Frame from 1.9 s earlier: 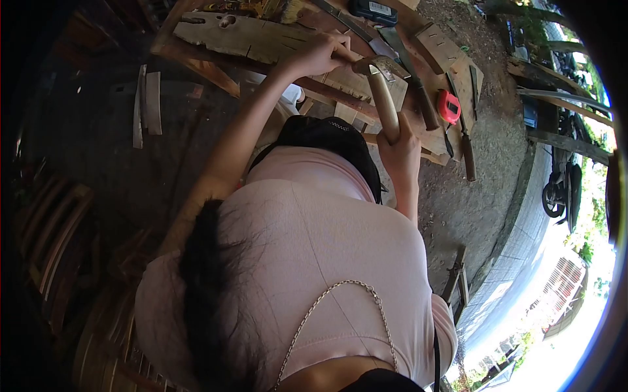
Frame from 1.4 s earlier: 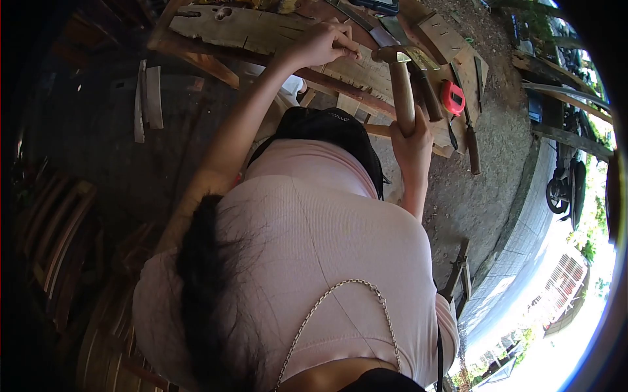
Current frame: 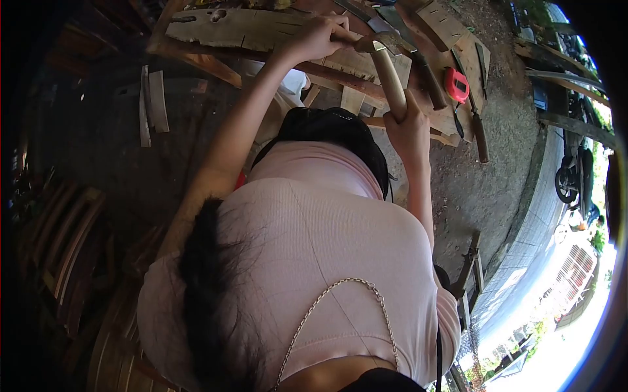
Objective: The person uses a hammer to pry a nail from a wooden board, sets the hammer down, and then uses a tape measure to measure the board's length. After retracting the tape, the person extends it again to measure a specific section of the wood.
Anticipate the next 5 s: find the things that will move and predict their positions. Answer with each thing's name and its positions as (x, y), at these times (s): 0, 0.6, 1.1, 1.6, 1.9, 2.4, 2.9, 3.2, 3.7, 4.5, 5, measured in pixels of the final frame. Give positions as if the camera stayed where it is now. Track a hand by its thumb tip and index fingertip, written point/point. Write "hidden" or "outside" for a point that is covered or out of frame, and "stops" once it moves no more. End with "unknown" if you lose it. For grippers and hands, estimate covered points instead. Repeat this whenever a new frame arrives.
wooden-handled claw hammer: (390, 78) (388, 78) (390, 83) (406, 85) (398, 76) (399, 78) (400, 82) (399, 84) (398, 79) (403, 81) (411, 75)
right hand: (391, 111)/(398, 96) (391, 111)/(398, 98) (391, 115)/(397, 97) (402, 117)/(411, 102) (395, 108)/(404, 93) (400, 108)/(407, 95) (393, 109)/(402, 99) (390, 108)/(400, 98) (397, 105)/(404, 93) (398, 110)/(411, 93) (404, 104)/(415, 92)

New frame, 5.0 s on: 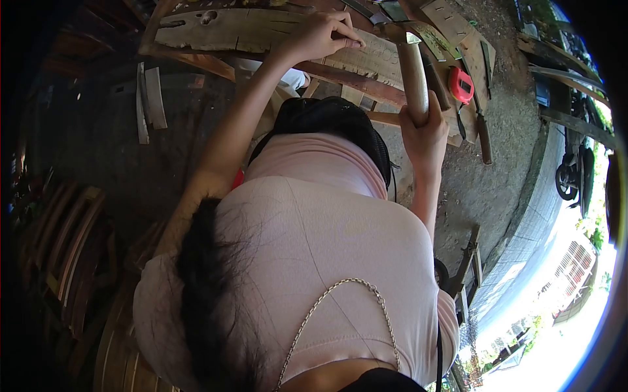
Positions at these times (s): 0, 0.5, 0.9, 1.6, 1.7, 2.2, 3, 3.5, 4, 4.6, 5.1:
wooden-handled claw hammer: (414, 78) (409, 81) (404, 83) (396, 85) (406, 86) (412, 83) (396, 85) (412, 84) (395, 84) (415, 87) (411, 86)
right hand: (406, 109)/(418, 96) (397, 110)/(409, 96) (396, 111)/(405, 100) (394, 112)/(405, 94) (397, 114)/(406, 97) (402, 110)/(410, 98) (393, 107)/(402, 101) (400, 111)/(409, 102) (391, 112)/(400, 98) (401, 115)/(412, 106) (398, 115)/(407, 109)

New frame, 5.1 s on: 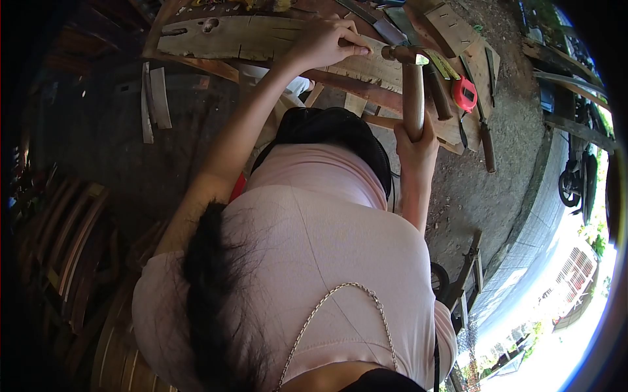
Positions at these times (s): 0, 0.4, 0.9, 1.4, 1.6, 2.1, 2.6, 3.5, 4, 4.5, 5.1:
wooden-handled claw hammer: (413, 95) (414, 94) (406, 89) (409, 93) (399, 94) (414, 92) (404, 93) (415, 96) (408, 99) (411, 108) (412, 107)
small metal nail: (371, 52) (369, 52) (367, 53) (368, 53) (368, 53) (369, 53) (368, 52) (368, 52) (367, 46) (356, 19) outside
left hand: (364, 53)/(363, 45) (363, 52)/(364, 47) (361, 54)/(364, 46) (360, 54)/(361, 46) (359, 53)/(363, 46) (360, 54)/(364, 48) (360, 55)/(363, 49) (361, 56)/(361, 52) (362, 50)/(363, 45) (355, 22)/(356, 19) outside
right hand: (400, 124)/(409, 118) (400, 122)/(409, 117) (401, 117)/(413, 105) (404, 123)/(414, 110) (397, 123)/(409, 105) (402, 121)/(413, 107) (403, 118)/(411, 102) (407, 125)/(418, 109) (398, 125)/(408, 116) (395, 119)/(400, 122) (395, 118)/(399, 119)

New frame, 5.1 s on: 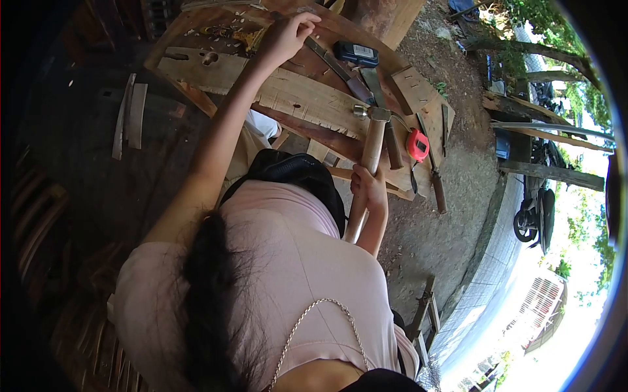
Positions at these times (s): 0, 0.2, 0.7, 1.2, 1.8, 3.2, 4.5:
wooden-handled claw hammer: (371, 157) (370, 154) (373, 156) (375, 157) (346, 22) (316, 39) (316, 39)
left hand: (314, 32)/(319, 24) (309, 79)/(312, 70) (306, 91)/(310, 87) (304, 92)/(310, 81) (227, 68)/(231, 43) (219, 33)/(221, 23) (247, 47)/(251, 44)
right hand: (355, 166)/(358, 167) (355, 165)/(358, 167) (355, 165)/(358, 166) (357, 164)/(360, 164) (328, 15)/(332, 34) (322, 65)/(323, 67) (402, 155)/(411, 158)

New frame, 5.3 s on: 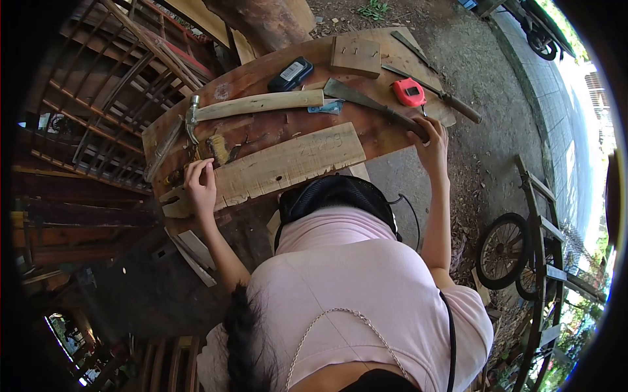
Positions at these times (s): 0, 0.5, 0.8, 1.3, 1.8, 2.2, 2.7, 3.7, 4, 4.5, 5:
red tape measure: (408, 93) (405, 91) (408, 96) (299, 167) (291, 173) (338, 157) (367, 148) (356, 150) stops
left hand: (210, 163)/(210, 160) (209, 167)/(209, 164) (211, 161)/(212, 158) (277, 168)/(280, 167) (197, 196)/(192, 199) (166, 208)/(165, 207) (165, 206)/(166, 207) (165, 208)/(167, 214) stops
right hand: (411, 132)/(419, 118) (398, 100)/(420, 84) (396, 107)/(421, 80) (302, 176)/(292, 154) (299, 175)/(291, 158) (348, 158)/(346, 138) (379, 149)/(379, 130) (382, 147)/(385, 129) stops

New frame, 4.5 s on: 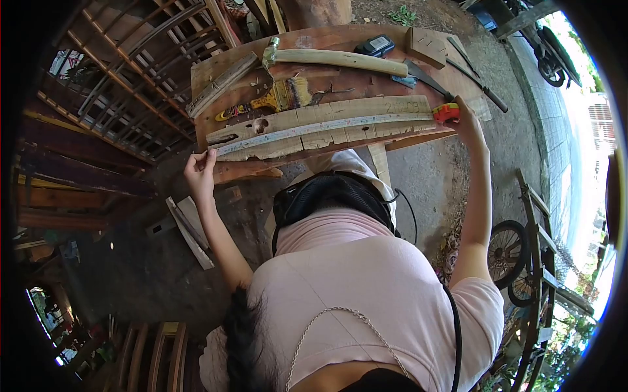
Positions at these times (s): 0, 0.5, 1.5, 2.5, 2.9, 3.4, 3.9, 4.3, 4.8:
right hand: (446, 123)/(451, 104) (446, 125)/(450, 104) (457, 103)/(452, 106) (462, 107)/(451, 106) stops

